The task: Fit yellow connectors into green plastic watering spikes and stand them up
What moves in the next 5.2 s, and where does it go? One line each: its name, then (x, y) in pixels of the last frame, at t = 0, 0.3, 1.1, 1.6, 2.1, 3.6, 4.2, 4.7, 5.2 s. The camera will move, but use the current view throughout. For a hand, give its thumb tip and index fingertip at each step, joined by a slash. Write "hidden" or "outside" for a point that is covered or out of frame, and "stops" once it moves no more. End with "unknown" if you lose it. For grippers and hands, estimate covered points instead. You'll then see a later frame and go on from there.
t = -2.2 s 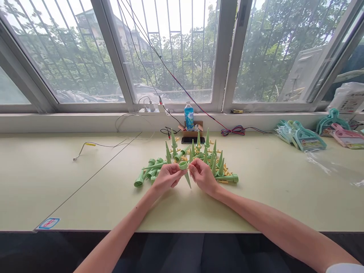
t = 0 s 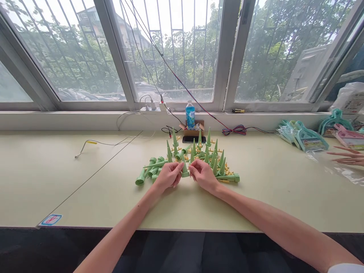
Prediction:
left hand: (186, 163)/(179, 175) (184, 165)/(185, 165) (184, 174)/(191, 164) (188, 171)/(188, 172) (190, 171)/(183, 176) (189, 170)/(188, 165) (189, 170)/(183, 175) stops

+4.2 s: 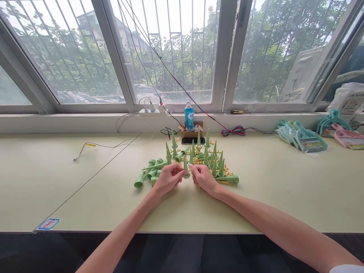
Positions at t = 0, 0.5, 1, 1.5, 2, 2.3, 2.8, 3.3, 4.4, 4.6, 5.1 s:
left hand: (188, 171)/(182, 176) (189, 173)/(182, 174) (189, 172)/(182, 177) (186, 166)/(179, 178) (189, 173)/(186, 171) (189, 174)/(182, 175) (189, 175)/(180, 176) (188, 173)/(180, 178) (185, 163)/(179, 171) (186, 164)/(180, 170) (186, 166)/(176, 175)

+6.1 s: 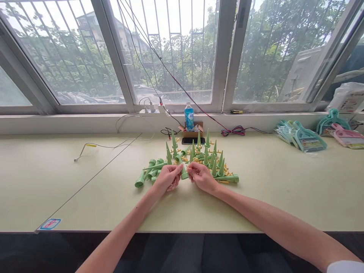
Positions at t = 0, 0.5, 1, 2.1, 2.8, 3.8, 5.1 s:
green plastic watering spike: (184, 171) (185, 167) (184, 174) (186, 174) (185, 175) (189, 164) (185, 168)
left hand: (185, 165)/(177, 178) (183, 161)/(180, 171) (186, 164)/(181, 173) (186, 164)/(183, 167) (185, 164)/(181, 170) (186, 167)/(186, 166) (186, 167)/(176, 177)
right hand: (188, 168)/(190, 175) (191, 162)/(195, 174) (188, 164)/(195, 176) (188, 164)/(195, 176) (189, 165)/(194, 177) (191, 160)/(197, 172) (188, 165)/(195, 175)

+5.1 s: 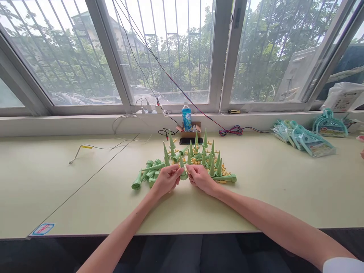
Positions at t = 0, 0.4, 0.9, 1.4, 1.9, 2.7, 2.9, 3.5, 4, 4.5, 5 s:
green plastic watering spike: (183, 169) (183, 172) (183, 171) (184, 169) (184, 169) (183, 176) (182, 177) (182, 176) (184, 170) (184, 169) (181, 168)
left hand: (183, 168)/(174, 178) (183, 167)/(182, 177) (183, 166)/(180, 171) (187, 175)/(182, 176) (186, 174)/(179, 177) (183, 168)/(179, 181) (182, 168)/(178, 183) (182, 167)/(177, 184) (180, 163)/(178, 174) (187, 172)/(187, 168) (184, 170)/(179, 175)
right hand: (186, 166)/(193, 176) (185, 170)/(193, 179) (186, 164)/(192, 176) (187, 162)/(195, 173) (187, 163)/(194, 174) (186, 165)/(190, 176) (185, 165)/(190, 176) (186, 165)/(191, 175) (188, 162)/(190, 174) (188, 161)/(194, 176) (192, 160)/(195, 170)

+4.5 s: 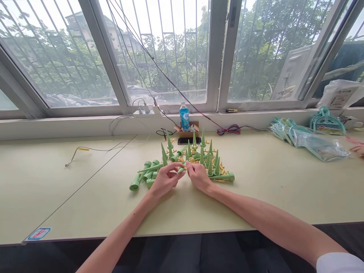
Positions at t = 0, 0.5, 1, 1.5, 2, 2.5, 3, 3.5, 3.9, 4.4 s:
yellow connector: hidden hidden hidden hidden hidden hidden (176, 160) (182, 164) stops
left hand: (185, 172)/(185, 168) (182, 170)/(177, 176) (180, 169)/(180, 166) (171, 170)/(180, 170) (172, 173)/(182, 172) (169, 171)/(179, 165) (169, 168)/(178, 160) (175, 172)/(184, 167) (176, 173)/(185, 169) (174, 171)/(179, 168)
right hand: (186, 161)/(193, 175) (190, 160)/(193, 170) (187, 164)/(192, 172) (186, 165)/(191, 174) (186, 166)/(190, 175) (185, 166)/(190, 175) (185, 165)/(185, 169) stops

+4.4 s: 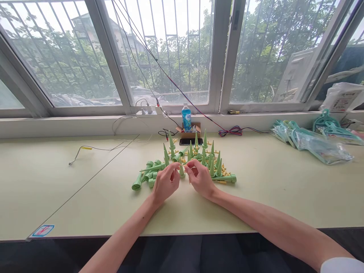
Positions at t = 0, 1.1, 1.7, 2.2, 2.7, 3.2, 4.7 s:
green plastic watering spike: (181, 170) (175, 164) (177, 164) stops

